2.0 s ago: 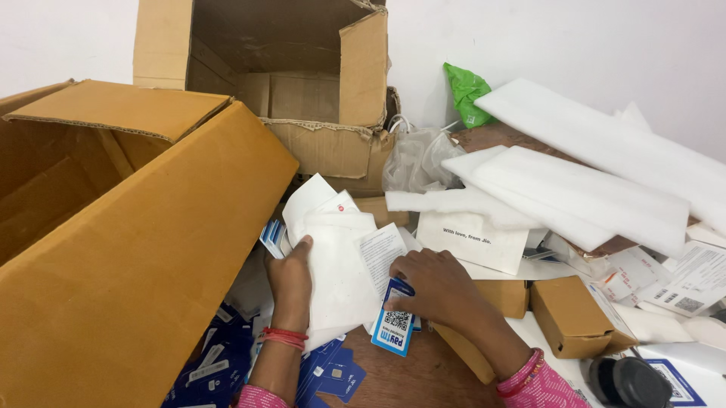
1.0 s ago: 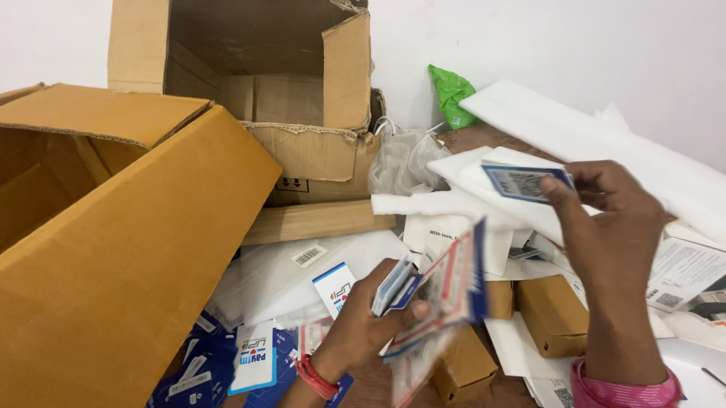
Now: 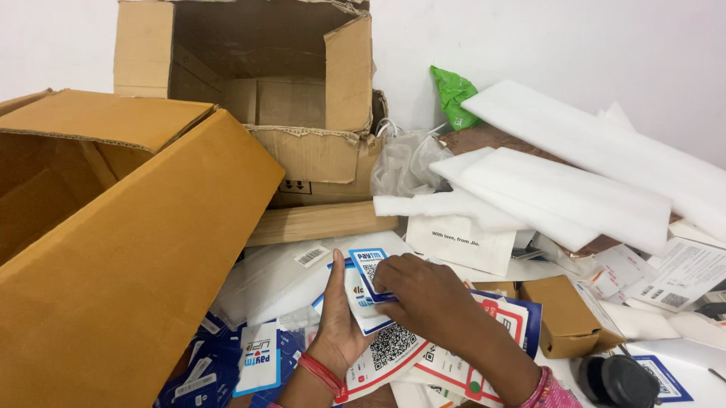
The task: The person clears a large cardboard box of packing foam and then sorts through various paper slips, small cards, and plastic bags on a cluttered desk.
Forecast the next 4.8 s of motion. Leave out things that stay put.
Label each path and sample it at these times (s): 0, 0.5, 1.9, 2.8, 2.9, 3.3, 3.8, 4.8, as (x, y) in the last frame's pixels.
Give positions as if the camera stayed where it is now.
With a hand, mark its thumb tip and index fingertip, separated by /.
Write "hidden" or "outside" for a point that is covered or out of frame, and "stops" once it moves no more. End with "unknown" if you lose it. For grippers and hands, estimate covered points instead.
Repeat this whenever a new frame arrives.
stack of small Paytm cards: (358, 301) (356, 292) (371, 299) (307, 275) (322, 274) (351, 280) (357, 281) (351, 279)
blue Paytm QR card: (372, 273) (355, 284) (374, 304) (310, 273) (326, 269) hidden hidden hidden
white Paytm UPI card: (320, 304) (320, 304) (320, 304) (361, 290) (385, 258) (368, 280) (368, 279) (387, 253)
left hand: (336, 252)/(383, 262) (326, 249)/(364, 260) (377, 270)/(395, 284) (300, 242)/(310, 246) (313, 239)/(329, 247) (345, 241)/(372, 250) (351, 246)/(374, 256) (325, 239)/(361, 250)
right hand: (381, 313)/(382, 288) (381, 341)/(379, 302) (389, 282)/(381, 255) (371, 320)/(376, 274) (387, 291)/(399, 244) (357, 304)/(378, 262) (373, 305)/(376, 258) (413, 256)/(407, 225)

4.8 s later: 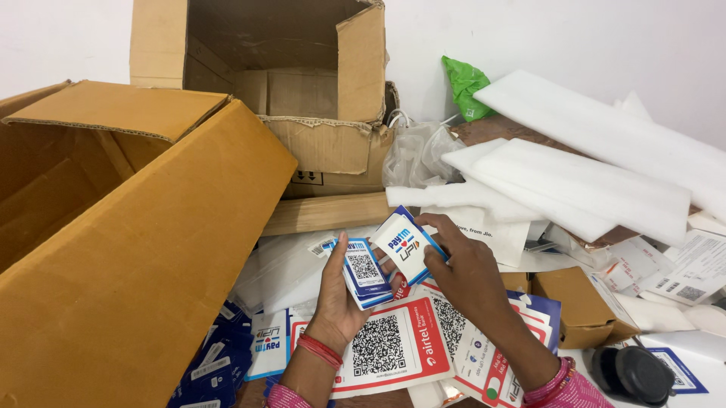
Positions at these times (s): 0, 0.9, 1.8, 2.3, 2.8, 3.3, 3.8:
stack of small Paytm cards: (363, 273) (374, 275) (354, 273) (321, 260) (325, 261) (325, 252) (384, 260)
white Paytm UPI card: (407, 245) (371, 269) (355, 269) (321, 254) (323, 254) hidden hidden
stack of red Airtel QR sheets with barcode backing: (408, 343) (408, 343) (406, 348) (429, 362) (443, 352) (428, 354) (423, 337)
left hand: (338, 233)/(374, 245) (368, 246)/(388, 249) (347, 237)/(357, 247) (305, 228)/(315, 233) (311, 227)/(319, 233) (336, 227)/(341, 226) (370, 249)/(386, 250)
right hand: (426, 250)/(420, 219) (394, 271)/(393, 260) (380, 317)/(383, 290) (424, 364)/(414, 346) (417, 332)/(413, 305) (401, 369)/(390, 320) (308, 323)/(297, 293)

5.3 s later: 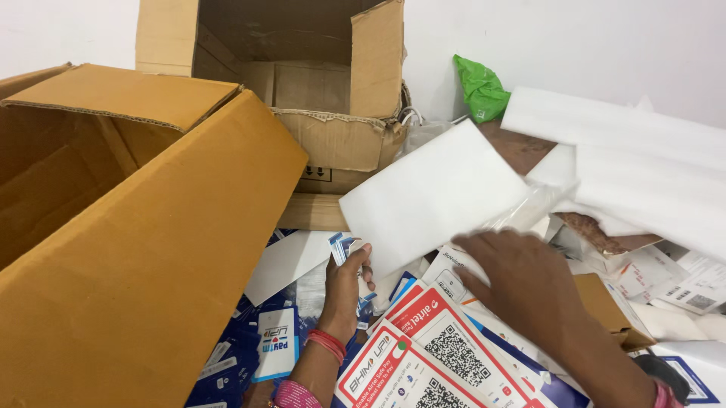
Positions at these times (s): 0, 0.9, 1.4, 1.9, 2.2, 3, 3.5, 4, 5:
stack of small Paytm cards: (352, 263) (343, 262) (351, 269) (353, 272) (348, 273) (317, 267) (336, 270) (348, 293) (327, 288)
stack of red Airtel QR sheets with barcode backing: (445, 360) (432, 353) (422, 312) (465, 291) (502, 277) (514, 277) (501, 289) (494, 281) (378, 273)
clear plastic bag with barcode label: (528, 212) (536, 262) stops
left hand: (368, 248)/(369, 253) (358, 244)/(358, 240) (364, 247)/(367, 242) (362, 244)/(366, 243) (357, 243)/(362, 253) (322, 250)/(332, 244) (341, 266)/(329, 258) (352, 263)/(311, 221) (396, 278)/(351, 231)
right hand: (459, 272)/(457, 236) (431, 343)/(432, 287) (407, 298)/(407, 224) (457, 280)/(457, 237) (491, 260)/(498, 231) (495, 262)/(499, 233) (487, 274)/(489, 242) (483, 267)/(491, 242) (376, 318)/(383, 258)

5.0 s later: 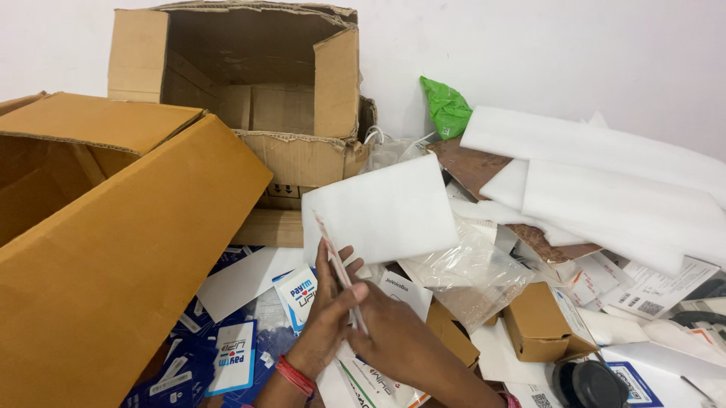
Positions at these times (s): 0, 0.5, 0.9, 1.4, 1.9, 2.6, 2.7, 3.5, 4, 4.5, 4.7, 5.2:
stack of red Airtel QR sheets with barcode backing: (343, 281) (313, 284) (297, 273) (309, 271) (279, 287) stops
clear plastic bag with barcode label: (471, 272) (471, 272) (459, 268) (582, 178) (441, 230) (317, 264) (332, 260) (379, 262) (373, 240) (381, 232) (396, 225) (347, 243)
left hand: (362, 286)/(326, 242) (279, 257)/(312, 248) (291, 252)/(284, 242) (331, 264)/(275, 251) (386, 295)/(334, 243) (361, 285)/(317, 238) (360, 279)/(300, 221) (390, 296)/(400, 286) (358, 279)/(371, 247) (389, 288)/(399, 281) (367, 273)/(369, 269) (381, 287)/(383, 284)
right hand: (345, 325)/(353, 267) (347, 399)/(330, 302) (461, 274)/(478, 218) (615, 216)/(624, 198) (498, 230)/(490, 238) (408, 280)/(409, 265) (431, 260)/(426, 250) (443, 245)/(446, 244) (425, 278)/(421, 274) (436, 250)/(434, 264) (457, 242)/(452, 249) (412, 289)/(404, 246)

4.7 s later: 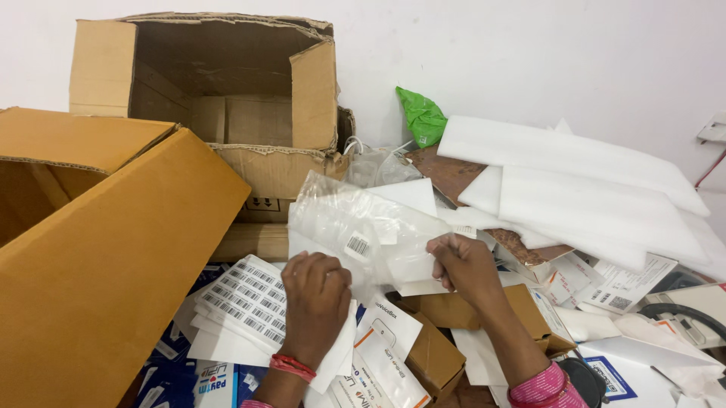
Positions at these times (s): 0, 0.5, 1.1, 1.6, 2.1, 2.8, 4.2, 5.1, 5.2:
stack of red Airtel QR sheets with barcode backing: (250, 304) (250, 304) (250, 304) (250, 304) (250, 304) (250, 304) (359, 293) (422, 316) (401, 345)
clear plastic bag with barcode label: (369, 236) (318, 257) (383, 243) (336, 281) (342, 279) (285, 272) (284, 273) (296, 273) (295, 270)
left hand: (343, 283)/(346, 279) (359, 296)/(360, 293) (366, 282)/(317, 251) (316, 262)/(321, 240) (309, 258)/(321, 243) (245, 244)/(288, 224) (247, 247)/(283, 233) (259, 249)/(292, 240) (257, 247)/(295, 237)
right hand: (433, 247)/(429, 254) (390, 297)/(380, 254) (428, 256)/(431, 237) (381, 289)/(386, 269) (394, 272)/(392, 257) (344, 359)/(361, 336) (382, 367)/(365, 287) (457, 328)/(413, 270) (452, 382)/(421, 326)

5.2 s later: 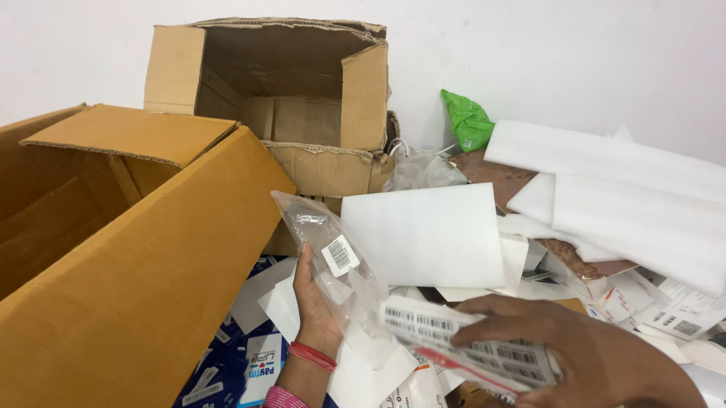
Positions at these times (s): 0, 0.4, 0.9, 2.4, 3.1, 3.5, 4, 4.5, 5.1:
stack of red Airtel QR sheets with barcode backing: (467, 346) (423, 381) (404, 337) (388, 320) (392, 315) (385, 288) (393, 275) (363, 283) (388, 254)
clear plastic bag with barcode label: (338, 267) (331, 264) (335, 255) (370, 226) (371, 227) (344, 223) (360, 200) (329, 205) (371, 229)
left hand: (305, 243)/(339, 236) (294, 240)/(334, 229) (306, 243)/(340, 233) (363, 260)/(391, 253) (368, 268)/(396, 264) (325, 253)/(359, 243) (345, 255)/(349, 238) (359, 267)/(344, 249) (418, 305)/(420, 293)
right hand: (499, 392)/(464, 332) outside/(429, 397) (432, 395)/(419, 339) (389, 354)/(397, 305) (380, 354)/(398, 299) (406, 360)/(379, 307) (440, 323)/(409, 271) (401, 332)/(379, 297) (433, 315)/(433, 257)

